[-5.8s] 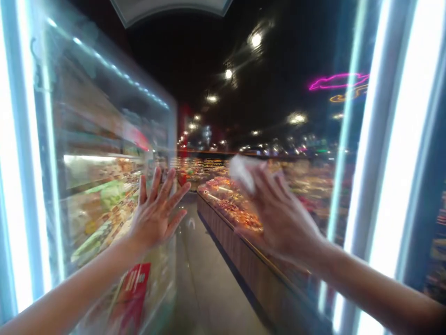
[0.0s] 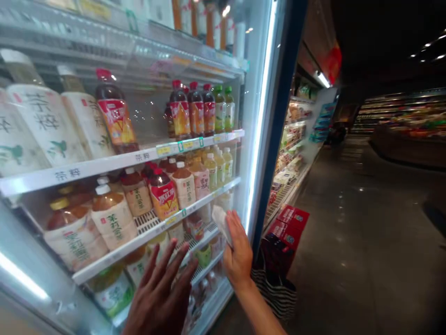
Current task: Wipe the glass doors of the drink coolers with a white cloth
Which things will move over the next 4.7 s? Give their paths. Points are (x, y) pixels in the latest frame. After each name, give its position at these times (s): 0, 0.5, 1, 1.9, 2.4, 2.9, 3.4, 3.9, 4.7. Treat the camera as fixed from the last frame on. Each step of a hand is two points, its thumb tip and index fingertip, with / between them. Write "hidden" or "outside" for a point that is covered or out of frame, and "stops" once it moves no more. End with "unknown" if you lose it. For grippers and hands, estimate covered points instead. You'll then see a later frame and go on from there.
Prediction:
white cloth: (222, 223) (167, 155) (232, 99) (194, 67) outside (140, 17) (242, 12) (261, 50) (252, 29)
left hand: (185, 288)/(196, 269) (159, 193)/(148, 153) (221, 141)/(220, 109) (161, 61)/outside outside (106, 42)/outside (218, 69)/(219, 21) (249, 78)/(258, 38) (220, 91)/(229, 46)
right hand: (228, 249)/(226, 229) (166, 207)/(153, 162) (231, 148)/(228, 111) (205, 112)/(190, 51) (99, 33)/outside (158, 90)/(124, 11) (223, 78)/(235, 20) (248, 92)/(259, 50) (232, 90)/(243, 41)

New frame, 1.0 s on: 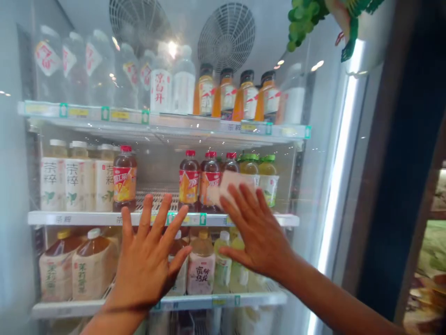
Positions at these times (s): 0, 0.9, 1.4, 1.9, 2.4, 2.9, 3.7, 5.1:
white cloth: (233, 190) (149, 165) (62, 59) (99, 133) (233, 103) (295, 131) (258, 115) (114, 193)
left hand: (192, 248)/(188, 209) (112, 162)/(94, 110) (41, 137)/(16, 85) (69, 153)/(48, 106) (185, 166)/(187, 121) (250, 175)/(264, 128) (197, 184)/(203, 142) (91, 228)/(64, 198)
right hand: (209, 264)/(214, 209) (151, 215)/(141, 154) (49, 155)/(58, 90) (95, 190)/(89, 131) (208, 169)/(221, 112) (270, 184)/(290, 132) (224, 184)/(240, 130) (63, 255)/(89, 205)

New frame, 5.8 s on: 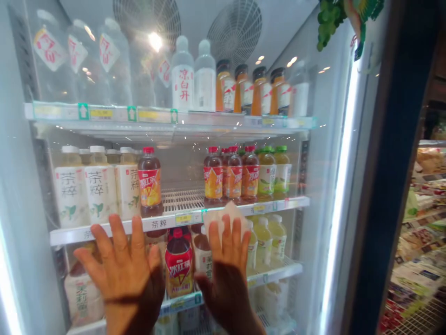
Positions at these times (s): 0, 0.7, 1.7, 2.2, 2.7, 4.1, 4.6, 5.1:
white cloth: (227, 223) (312, 227) (363, 202) (320, 239) (234, 228) (160, 252) (248, 220) (327, 192)
left hand: (153, 243)/(136, 221) (263, 240)/(279, 213) (310, 235)/(328, 211) (258, 251)/(272, 226) (160, 263)/(160, 237) (101, 277)/(92, 248) (201, 261)/(217, 233) (284, 251)/(297, 224)
right hand: (191, 278)/(214, 224) (284, 254)/(298, 217) (337, 237)/(351, 207) (296, 260)/(315, 228) (198, 280)/(220, 234) (128, 275)/(138, 240) (225, 257)/(238, 224) (303, 231)/(321, 204)

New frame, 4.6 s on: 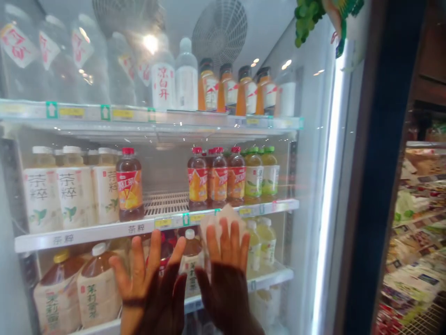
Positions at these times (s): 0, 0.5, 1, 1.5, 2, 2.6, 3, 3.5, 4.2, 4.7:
white cloth: (223, 226) (308, 197) (336, 218) (226, 224) (49, 109) outside outside outside (333, 24) (357, 11)
left hand: (172, 271)/(183, 242) (265, 259)/(274, 230) (265, 253)/(283, 226) (172, 251)/(184, 221) outside outside outside (156, 29)/outside (308, 61)/(301, 28) (294, 72)/(287, 39)
right hand: (197, 266)/(211, 230) (284, 237)/(302, 210) (302, 242)/(325, 215) (204, 265)/(210, 218) (40, 192)/(7, 138) outside outside (170, 11)/outside (321, 48)/(320, 12) (321, 44)/(326, 12)

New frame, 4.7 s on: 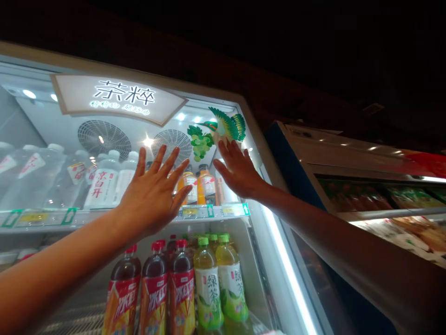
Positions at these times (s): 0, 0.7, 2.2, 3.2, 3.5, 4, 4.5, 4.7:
white cloth: (229, 147) (112, 144) outside outside outside outside outside outside
left hand: (190, 185)/(187, 161) (24, 198)/(45, 165) unknown
right hand: (209, 165)/(216, 145) (85, 183)/(107, 148) unknown

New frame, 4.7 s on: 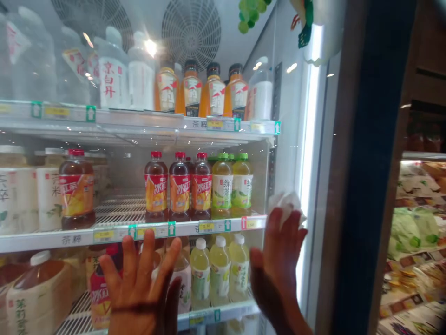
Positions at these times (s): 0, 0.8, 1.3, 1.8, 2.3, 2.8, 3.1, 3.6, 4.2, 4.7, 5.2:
white cloth: (286, 208) (52, 242) outside (33, 216) (149, 245) (287, 243) (271, 251) (262, 230) (125, 227) (105, 231) (121, 256)
left hand: (175, 272)/(177, 243) outside outside outside (79, 282)/(59, 252) (195, 273)/(206, 244) (211, 272)/(218, 243) (151, 278)/(144, 247) (78, 277)/(58, 248) (77, 286)/(65, 252) (76, 284)/(50, 257)
right hand: (243, 250)/(272, 215) outside/(36, 241) outside (19, 269)/outside (119, 295)/(136, 248) (239, 282)/(268, 248) (238, 292)/(264, 252) (214, 274)/(245, 239) (91, 275)/(99, 234) (35, 314)/(90, 247) (71, 310)/(112, 246)

